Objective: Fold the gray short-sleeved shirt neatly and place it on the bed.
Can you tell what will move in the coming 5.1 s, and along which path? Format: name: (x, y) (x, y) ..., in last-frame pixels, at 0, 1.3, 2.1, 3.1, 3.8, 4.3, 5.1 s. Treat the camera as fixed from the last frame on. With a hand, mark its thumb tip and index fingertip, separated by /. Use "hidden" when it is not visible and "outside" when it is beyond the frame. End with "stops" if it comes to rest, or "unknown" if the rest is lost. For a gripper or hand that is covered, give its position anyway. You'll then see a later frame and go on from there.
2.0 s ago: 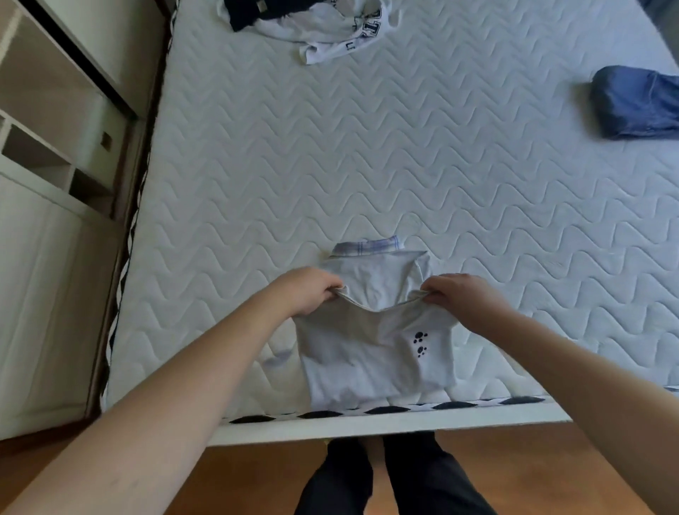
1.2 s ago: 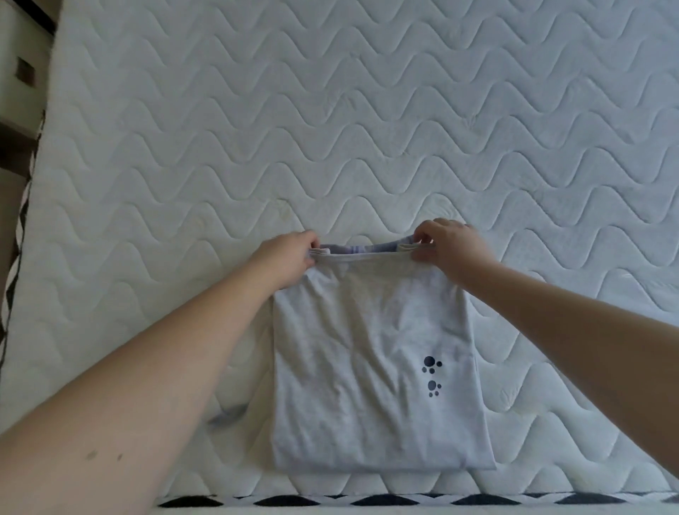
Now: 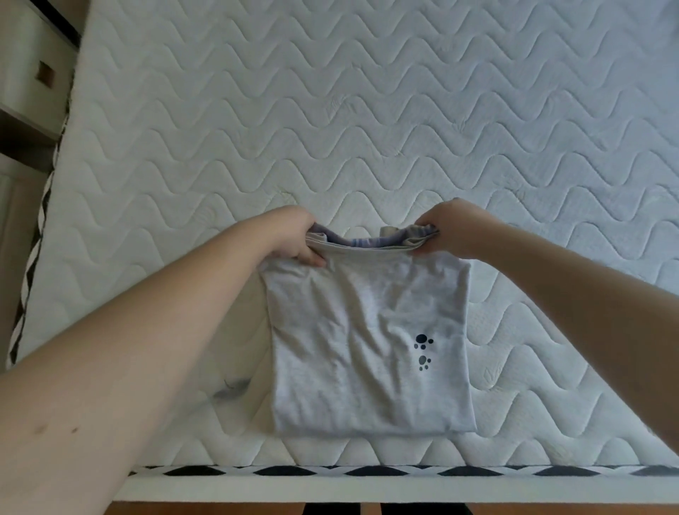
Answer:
gray short-sleeved shirt with plaid collar: (370, 336) (369, 258) (371, 256) (371, 259) (372, 254) stops
left hand: (323, 267)/(330, 246) (323, 365)/(331, 330) (290, 310)/(281, 314) (303, 308)/(293, 276) (357, 354)/(355, 299) (356, 343)/(366, 313) (367, 341)/(364, 331)
right hand: (413, 245)/(423, 243) (429, 370)/(412, 330) (459, 316)/(468, 323) (447, 312)/(458, 306) (396, 322)/(389, 318) (459, 311)/(440, 307) (405, 332)/(389, 310)

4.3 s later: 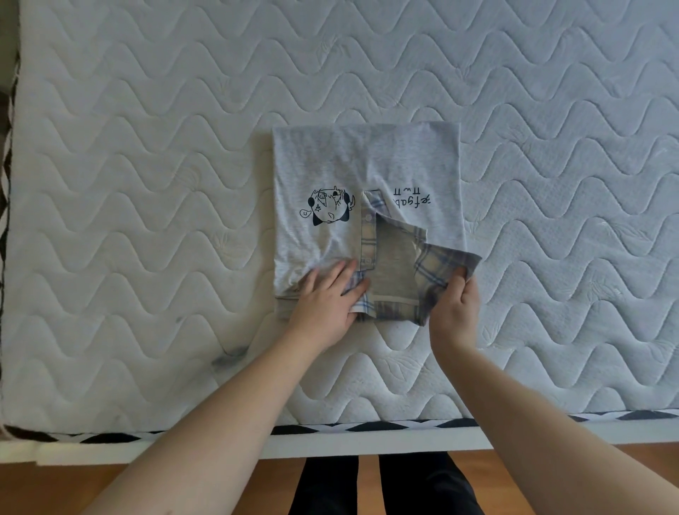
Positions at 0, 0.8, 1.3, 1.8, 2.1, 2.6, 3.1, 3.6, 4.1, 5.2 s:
left hand: (355, 308)/(365, 277) (367, 305)/(364, 295) (383, 202)/(365, 203) (365, 239)/(358, 242) (361, 253)/(353, 263) (341, 266)/(333, 291) (344, 269)/(336, 268) (330, 286)/(323, 271) (384, 276)/(374, 259) (332, 283)/(319, 288)
right hand: (461, 272)/(441, 269) (406, 295)/(388, 273) (415, 299)/(396, 272) (392, 310)/(381, 288) (391, 303)/(389, 289) (396, 267)/(407, 257) (357, 263)/(364, 255) (346, 248)/(353, 237) (420, 284)/(426, 281) (427, 302)/(418, 327)

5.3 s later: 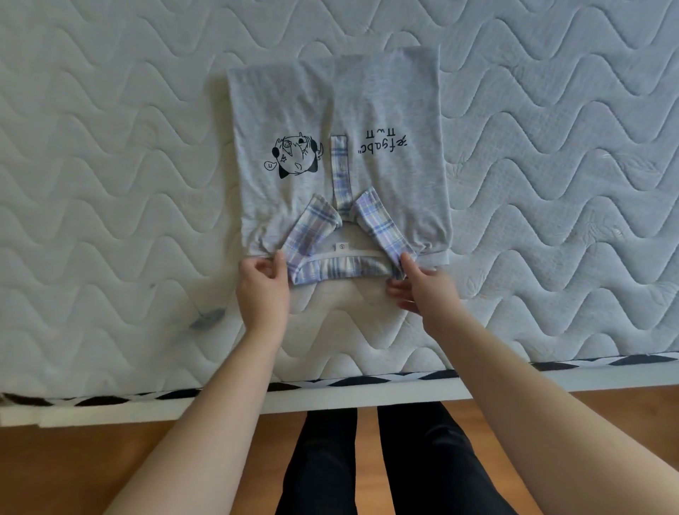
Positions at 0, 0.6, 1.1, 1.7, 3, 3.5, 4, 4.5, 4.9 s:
gray short-sleeved shirt with plaid collar: (341, 164) (339, 169) (340, 169) (346, 199) (294, 213) (281, 226) (292, 220) (266, 225) (243, 216)
left hand: (276, 253)/(267, 265) (291, 266)/(275, 280) (269, 238)/(266, 241) (254, 246)/(255, 247) (209, 305)/(220, 299) (265, 342)/(265, 351) (284, 311)/(292, 335) (225, 306)/(220, 307) (209, 273)/(210, 264)
right hand: (401, 254)/(396, 275) (396, 271)/(406, 299) (429, 229)/(437, 248) (418, 287)/(431, 307) (214, 229)/(216, 229) (195, 177)/(187, 141) (219, 182)/(212, 142) (217, 165)/(230, 149) (233, 139)/(265, 132)

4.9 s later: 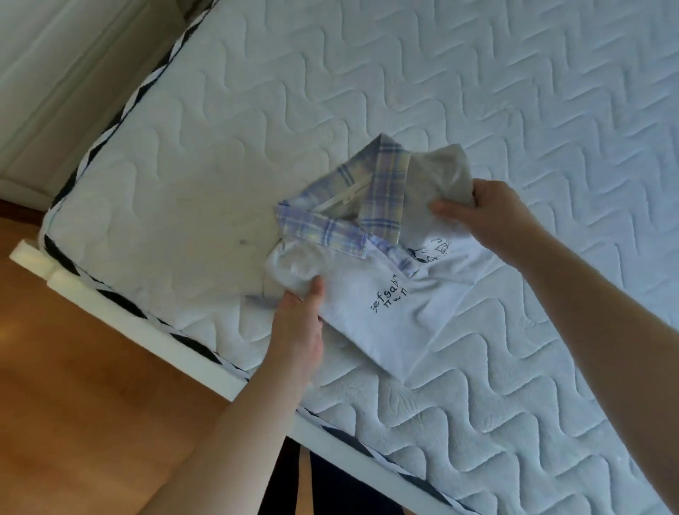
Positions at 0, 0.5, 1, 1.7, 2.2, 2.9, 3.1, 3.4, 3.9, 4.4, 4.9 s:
gray short-sleeved shirt with plaid collar: (384, 255) (403, 296) hidden hidden hidden hidden hidden hidden hidden outside outside
left hand: (324, 275)/(325, 267) (304, 264)/(304, 254) unknown
right hand: (429, 205)/(443, 212) (516, 336)/(504, 337) unknown

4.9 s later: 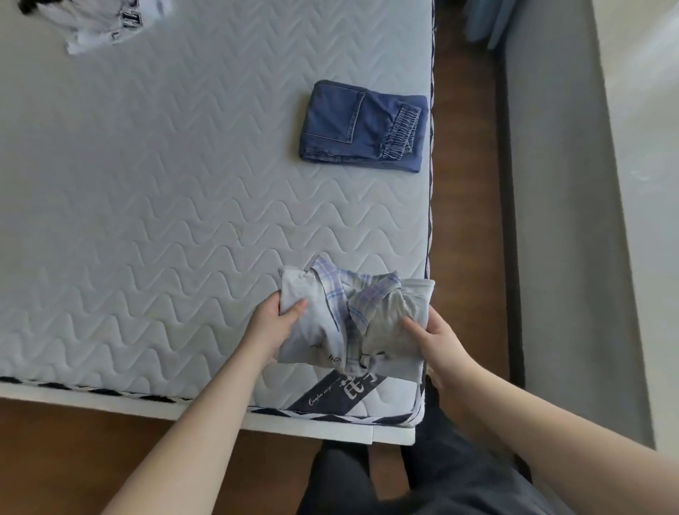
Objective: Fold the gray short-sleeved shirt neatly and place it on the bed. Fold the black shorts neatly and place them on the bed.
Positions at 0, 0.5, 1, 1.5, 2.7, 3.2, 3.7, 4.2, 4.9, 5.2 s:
gray short-sleeved shirt with plaid collar: (354, 322) (358, 291) (357, 296) (356, 282) (353, 242) stops
left hand: (305, 300)/(303, 298) (315, 263)/(318, 252) (328, 232)/(320, 235) (314, 219)/(315, 216) (306, 274)/(303, 273) (312, 266)/(309, 251) (336, 270)/(332, 248) (307, 294)/(295, 277) (295, 399)/(291, 373) (305, 514)/(299, 479)
right hand: (400, 317)/(396, 304) (413, 279)/(403, 265) (401, 242)/(403, 251) (402, 225)/(404, 226) (385, 275)/(397, 277) (385, 273)/(397, 257) (358, 270)/(365, 249) (386, 289)/(400, 268) (352, 381)/(354, 360) (371, 488)/(371, 455)

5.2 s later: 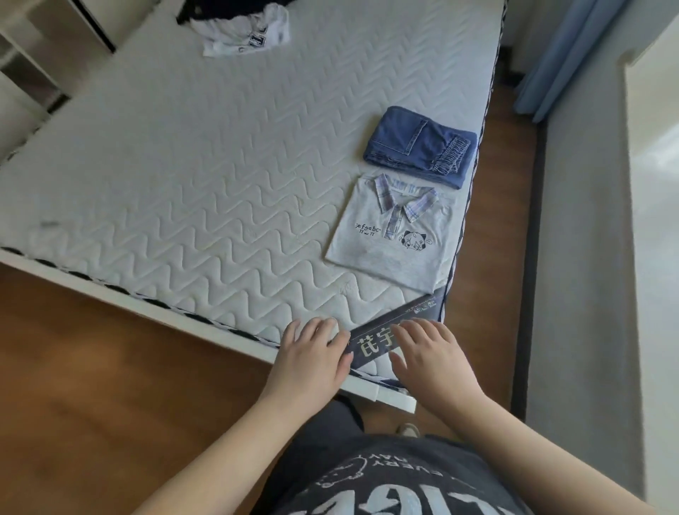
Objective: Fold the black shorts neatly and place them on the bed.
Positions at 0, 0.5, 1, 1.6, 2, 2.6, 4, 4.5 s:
left hand: (345, 353)/(340, 339) (305, 462)/(296, 426) outside outside outside outside outside outside
right hand: (395, 359)/(398, 339) (377, 402)/(365, 382) outside outside outside outside outside outside

